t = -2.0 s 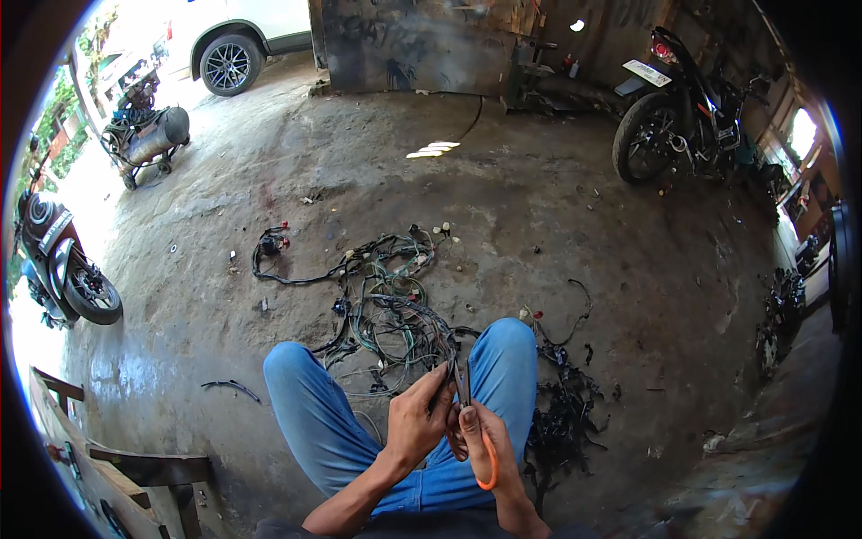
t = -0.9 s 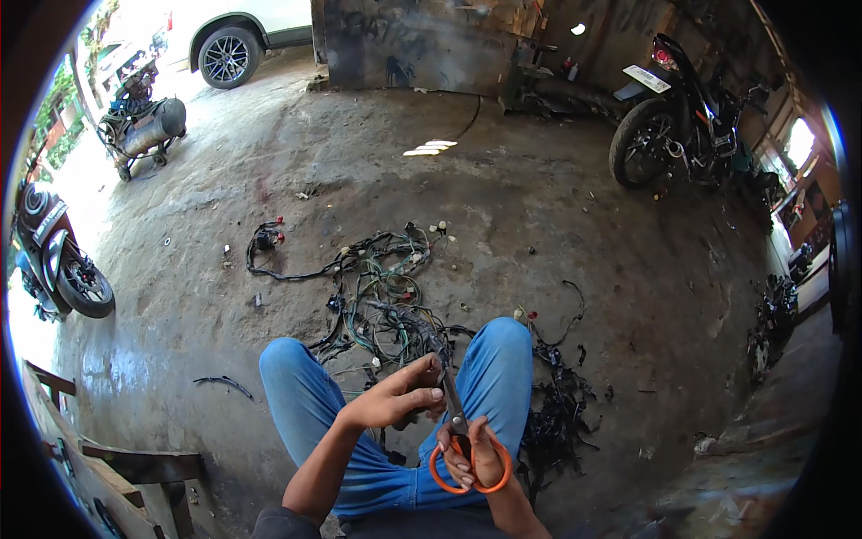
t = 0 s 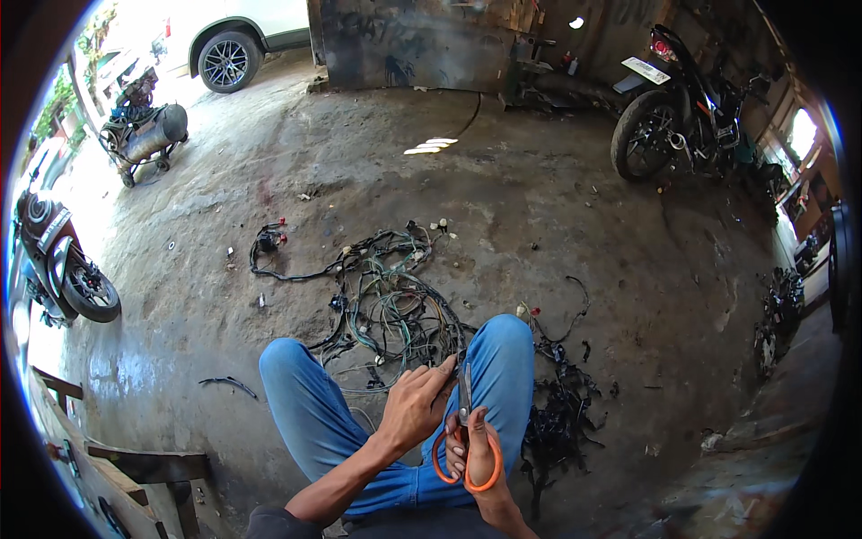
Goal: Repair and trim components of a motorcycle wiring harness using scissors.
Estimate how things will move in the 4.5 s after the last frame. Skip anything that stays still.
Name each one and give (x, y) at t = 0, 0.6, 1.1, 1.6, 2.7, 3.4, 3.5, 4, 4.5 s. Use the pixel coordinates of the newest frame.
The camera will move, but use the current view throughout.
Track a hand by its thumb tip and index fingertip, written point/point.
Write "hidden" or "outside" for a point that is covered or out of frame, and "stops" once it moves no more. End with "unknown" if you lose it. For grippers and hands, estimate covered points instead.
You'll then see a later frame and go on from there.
orange-handled scissors: (466, 429) (462, 423) (471, 427) (470, 436) (450, 429) (450, 428) stops
left hand: (452, 386)/(452, 354) (449, 387)/(449, 352) (444, 395)/(440, 363) (424, 368)/(444, 368) (431, 351)/(431, 360) (423, 347)/(431, 360) (423, 349)/(430, 361) (422, 352)/(432, 359) (426, 366)/(437, 371)
right hand: (485, 407)/(448, 432) (485, 396)/(446, 426) (497, 400)/(457, 443) (498, 409)/(467, 458) (455, 426)/(439, 443) (463, 408)/(440, 435) (466, 408)/(439, 436) (470, 403)/(434, 433) (459, 410)/(432, 436)

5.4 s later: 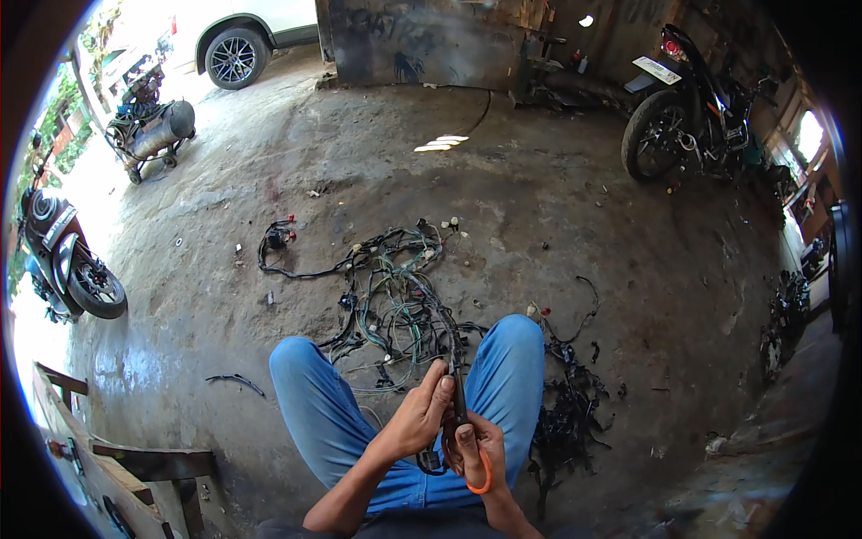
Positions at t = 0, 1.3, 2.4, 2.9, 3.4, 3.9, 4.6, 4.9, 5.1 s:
orange-handled scissors: (465, 431) (473, 439) (497, 424) (466, 396) (467, 410) (468, 396) (453, 405) (442, 412) (454, 408)
motorcycle wiring harness: (404, 302) (407, 305) (407, 306) (401, 309) (402, 308) (403, 309) (402, 313) (395, 315) (392, 321)
left hand: (449, 379)/(450, 378) (451, 383)/(457, 354) (431, 368)/(445, 357) (402, 355)/(423, 340) (436, 379)/(440, 382) (429, 379)/(422, 385) (428, 355)/(423, 355) (430, 351)/(428, 352) (429, 347)/(429, 346)
right hand: (462, 425)/(450, 438) (484, 437)/(441, 443) (466, 420)/(467, 410) (445, 395)/(470, 368) (445, 396)/(454, 381) (446, 394)/(448, 384) (430, 405)/(437, 400) (426, 406)/(431, 399) (433, 405)/(439, 394)

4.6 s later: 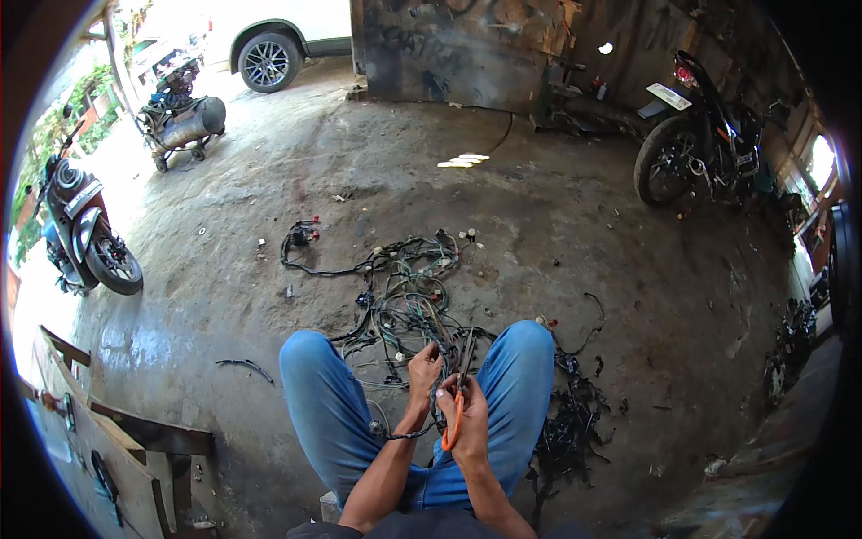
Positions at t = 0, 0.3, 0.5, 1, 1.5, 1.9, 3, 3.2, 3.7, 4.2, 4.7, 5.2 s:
orange-handled scissors: (459, 393) (449, 401) (461, 395) (476, 377) (495, 382) (471, 361) (466, 377) (459, 375) (470, 373) (469, 378) (496, 363) (495, 313)
motorcycle wiring harness: (418, 307) (411, 310) (408, 314) (382, 327) (374, 317) (397, 301) (412, 298) (414, 298) (414, 296) (415, 294) (413, 298) (406, 298)
left hand: (438, 353)/(434, 352) (440, 350)/(438, 352) (440, 345)/(440, 345) (423, 341)/(432, 332) (426, 327)/(443, 327) (428, 328)/(440, 334) (441, 365)/(452, 347) (434, 363)/(447, 338) (441, 353)/(452, 330) (422, 335)/(439, 315) (463, 374)/(458, 372) (458, 368)/(455, 370)
right hand: (438, 392)/(444, 388) (433, 393)/(439, 388) (441, 391)/(448, 380) (453, 379)/(460, 361) (471, 376)/(473, 363) (442, 359)/(456, 351) (448, 370)/(455, 371) (441, 371)/(451, 369) (454, 368)/(457, 360) (457, 373)/(452, 362) (471, 345)/(487, 332) (494, 287)/(494, 308)

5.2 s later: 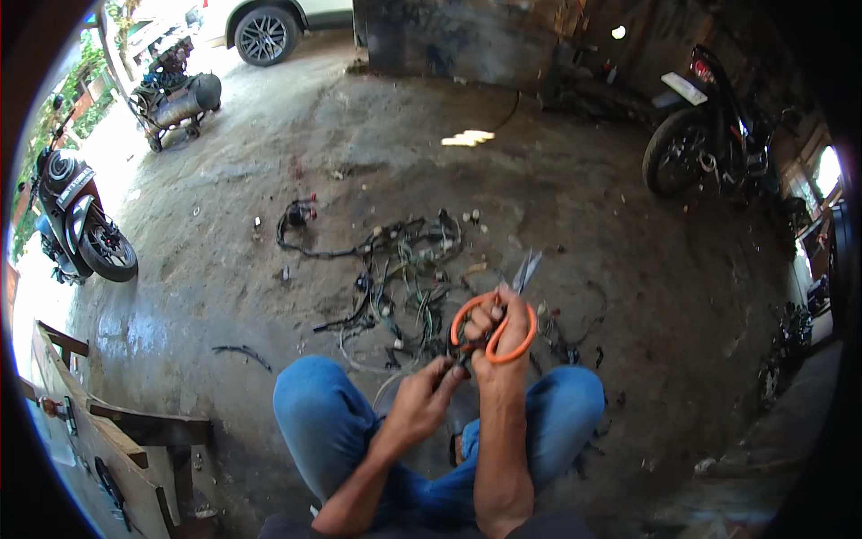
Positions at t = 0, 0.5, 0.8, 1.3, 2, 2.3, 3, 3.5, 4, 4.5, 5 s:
orange-handled scissors: (504, 313) (518, 275) (474, 261) (472, 410) (471, 423) (473, 420) (470, 424) (539, 410) (620, 377) hidden hidden
motorcycle wiring harness: (409, 294) (424, 292) (416, 284) (420, 281) (437, 281) (437, 277) (438, 281) (428, 282) (428, 278) stops
left hand: (462, 369)/(459, 368) (455, 332)/(470, 359) (429, 338)/(447, 352) (405, 336)/(433, 317) (426, 350)/(447, 337) (425, 348)/(448, 336) (448, 359)/(465, 348) (476, 406)/(484, 396) (428, 324)/(444, 303) (412, 311)/(438, 305) (437, 324)/(455, 310)
right hand: (504, 285)/(503, 307) (524, 245)/(516, 255) (477, 236)/(466, 248) (481, 405)/(447, 406) (485, 416)/(441, 432) (495, 408)/(445, 433) (462, 423)/(444, 416) (572, 396)/(530, 386) (604, 365)/(601, 368) (516, 391)/(518, 388) (550, 334)/(561, 303)

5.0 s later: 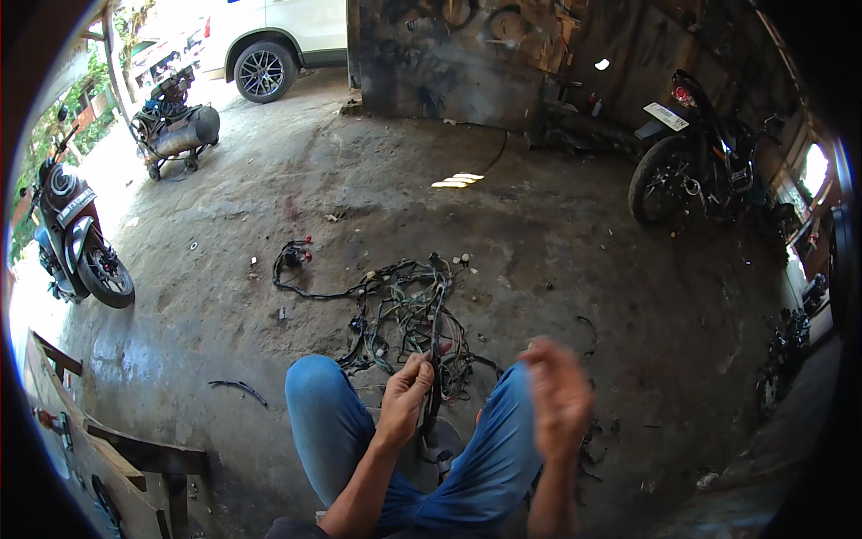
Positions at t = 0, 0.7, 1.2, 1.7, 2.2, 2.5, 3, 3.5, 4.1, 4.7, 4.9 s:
motorcycle wiring harness: (414, 321) (418, 326) (416, 325) (417, 319) (434, 317) (434, 314) (438, 314) (442, 324) (438, 335) (425, 353) (429, 353)
left hand: (428, 365)/(445, 351) (434, 372)/(441, 376) (433, 347)/(436, 349) (434, 330)/(434, 338) (409, 308)/(423, 304) (436, 346)/(437, 336) (469, 362)/(465, 354) (453, 348)/(450, 343) (446, 369)/(444, 367) (428, 398)/(432, 397) (400, 389)/(417, 375)
right hand: (535, 371)/(544, 342) (441, 383)/(448, 382) (444, 373)/(440, 372) (452, 372)/(444, 367) (479, 372)/(461, 362) (501, 379)/(480, 365) (501, 395)/(475, 380) (489, 366)/(461, 358) (485, 376)/(483, 392) (486, 403)/(457, 398) (493, 408)/(461, 397)

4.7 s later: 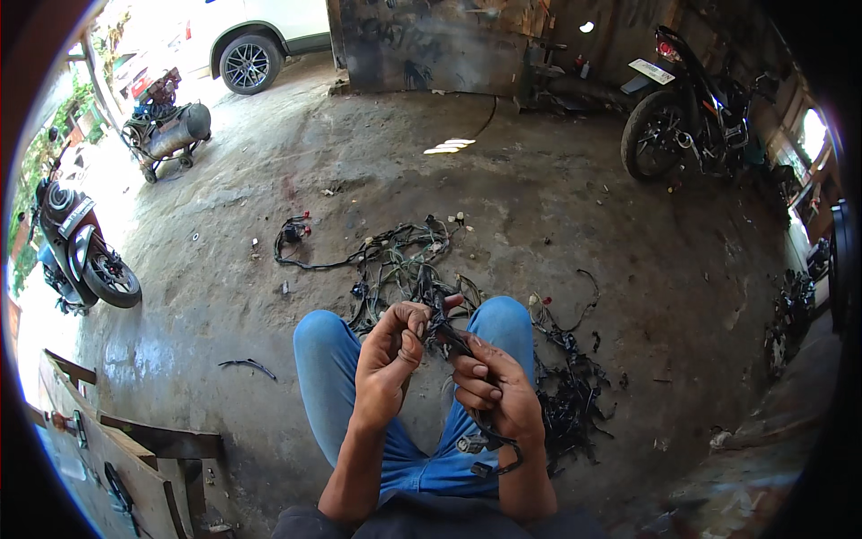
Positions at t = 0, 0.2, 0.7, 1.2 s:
left hand: (417, 327)/(422, 329) (389, 321)/(407, 308) (427, 318)/(425, 309) (437, 334)/(431, 321)
right hand: (479, 337)/(450, 333) (485, 339)/(452, 329) (452, 349)/(452, 329) (445, 347)/(462, 327)

